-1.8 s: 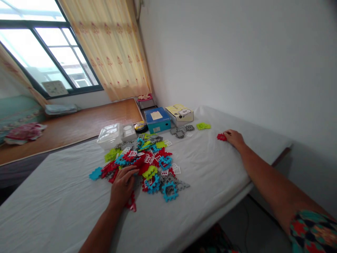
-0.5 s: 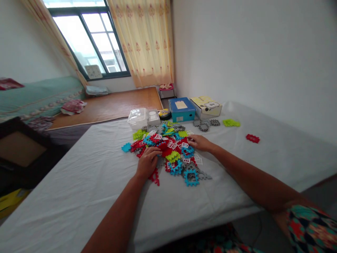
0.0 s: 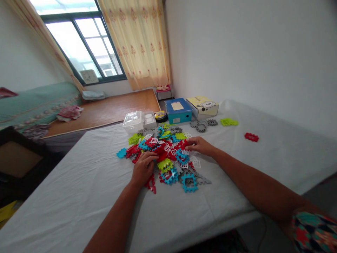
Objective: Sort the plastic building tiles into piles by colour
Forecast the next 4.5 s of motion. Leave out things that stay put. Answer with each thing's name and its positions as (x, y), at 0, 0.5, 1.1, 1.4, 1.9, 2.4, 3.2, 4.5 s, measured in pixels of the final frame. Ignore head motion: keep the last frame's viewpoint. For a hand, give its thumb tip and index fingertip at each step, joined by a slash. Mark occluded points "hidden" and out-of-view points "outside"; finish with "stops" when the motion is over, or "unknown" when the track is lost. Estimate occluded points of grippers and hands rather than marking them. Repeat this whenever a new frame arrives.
red toothed tile: (185, 144) (218, 126) (254, 136) stops
lime green toothed tile: (181, 136) (181, 136) (181, 136) (181, 136) (182, 135) (231, 119) stops
lime green square tile: hidden hidden hidden hidden hidden hidden (185, 142) (198, 132)
blue square frame tile: hidden hidden hidden hidden hidden (176, 139) (176, 139) (189, 132)
right hand: (185, 149)/(183, 147) (216, 126)/(214, 125) (227, 129)/(223, 127) (186, 139)/(185, 135) (182, 133)/(181, 132) (239, 118)/(239, 116) (186, 146)/(181, 137) (198, 129)/(195, 128)

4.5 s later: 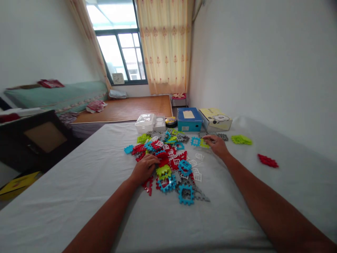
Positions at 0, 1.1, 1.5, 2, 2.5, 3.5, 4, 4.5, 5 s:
lime green square tile: (205, 143) (186, 155) (246, 137) (241, 138) (241, 138) (241, 138) hidden hidden hidden
blue square frame tile: (196, 141) (170, 163) (161, 158) (155, 158) (154, 156) hidden hidden hidden hidden
lime green square tile: (164, 171) (164, 171) (164, 171) (164, 171) (162, 171) (192, 142) (242, 138) stops
left hand: (154, 164)/(161, 165) (166, 163)/(168, 158) (158, 159)/(159, 154) (150, 154)/(153, 150) (165, 174)/(169, 167) (162, 163)/(167, 156) (156, 160)/(161, 154) (155, 159)/(159, 154) (143, 152)/(143, 145)
right hand: (205, 140)/(202, 139) (187, 152)/(185, 149) (252, 137)/(252, 134) (215, 136)/(213, 132) (185, 168)/(179, 161) (196, 144)/(197, 142) (249, 140)/(250, 138) (238, 145)/(234, 142) (227, 140)/(223, 136)

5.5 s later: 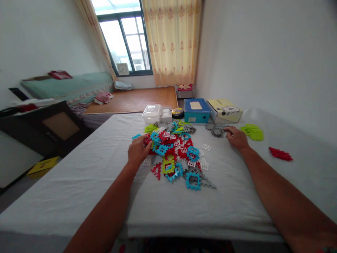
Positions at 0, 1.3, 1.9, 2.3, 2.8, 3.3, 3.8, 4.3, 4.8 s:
lime green toothed tile: hidden (185, 155) (256, 130) (252, 131) stops
blue toothed tile: hidden hidden (161, 153) (166, 146) (167, 149) hidden hidden hidden hidden
solid red square tile: hidden hidden hidden hidden hidden (168, 148) (179, 155) (232, 127) (280, 151)
left hand: (150, 142)/(148, 138) (178, 157)/(182, 155) (165, 149)/(170, 148) (165, 149)/(168, 142) (168, 151)/(170, 145) (162, 145)/(163, 138) (174, 153)/(177, 150) (169, 150)/(174, 146) (169, 152)/(175, 150)
right hand: (228, 133)/(223, 130) (186, 156)/(183, 153) (261, 132)/(258, 130) (246, 128)/(244, 121) (219, 134)/(213, 129) (216, 134)/(210, 131) (182, 159)/(180, 151) (237, 125)/(235, 124) (288, 144)/(284, 148)

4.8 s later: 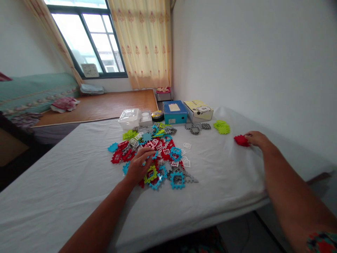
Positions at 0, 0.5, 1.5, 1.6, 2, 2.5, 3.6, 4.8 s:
red triangle tile: hidden (169, 145) (177, 135) (180, 133) (178, 138) (228, 131) (241, 141) (241, 141)
blue square frame tile: hidden hidden hidden hidden hidden (178, 156) (178, 148) (217, 148)
left hand: (151, 158)/(156, 154) (146, 154)/(150, 151) (142, 154)/(147, 151) (143, 154)/(146, 151) (142, 154)/(147, 151) (144, 156)/(149, 153) stops
right hand: (245, 134)/(244, 137) (177, 144)/(174, 142) (178, 136)/(179, 134) (182, 133)/(182, 132) (179, 137)/(179, 137) (229, 129)/(229, 129) (180, 145)/(178, 145) (208, 141)/(212, 143)

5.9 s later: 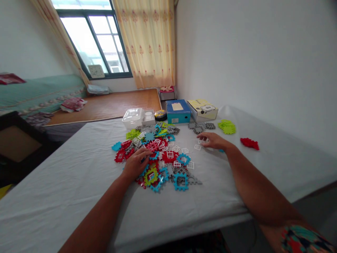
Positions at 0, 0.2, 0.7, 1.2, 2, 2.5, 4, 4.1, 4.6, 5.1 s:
blue tile with round opening: (183, 159) (183, 159) (183, 159) (183, 159) (184, 160) (221, 144) (222, 147) stops
red toothed tile: hidden hidden hidden (169, 157) (169, 157) (169, 157) (174, 153) (175, 152) (232, 129) (249, 142)
right hand: (202, 145)/(197, 139) (207, 144)/(202, 139) (199, 144)/(197, 141) (189, 150)/(185, 145) (188, 169)/(178, 157) (219, 149)/(215, 141) (176, 152)/(174, 149) (179, 149)/(176, 148) (234, 126)/(232, 126) (246, 127)/(244, 127)

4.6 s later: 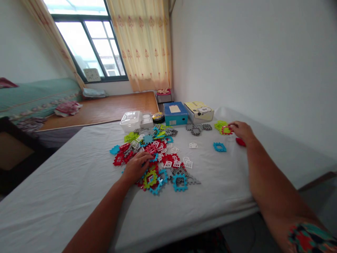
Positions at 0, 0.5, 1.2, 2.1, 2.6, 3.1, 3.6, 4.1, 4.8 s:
red toothed tile: (227, 129) (243, 141) (243, 141) (243, 141) (243, 141) hidden hidden hidden hidden
red square frame tile: hidden hidden (167, 159) (171, 158) (241, 129) (243, 142) stops
small red tile: hidden hidden hidden hidden (176, 160) (176, 160) (176, 160) (175, 157) (181, 147)
right hand: (229, 126)/(227, 127) (240, 127)/(239, 128) (172, 170)/(165, 155) (175, 154)/(170, 153) (244, 128)/(243, 126) (245, 130)/(241, 127) (176, 170)/(171, 158) (175, 166)/(171, 154) (184, 146)/(182, 145)

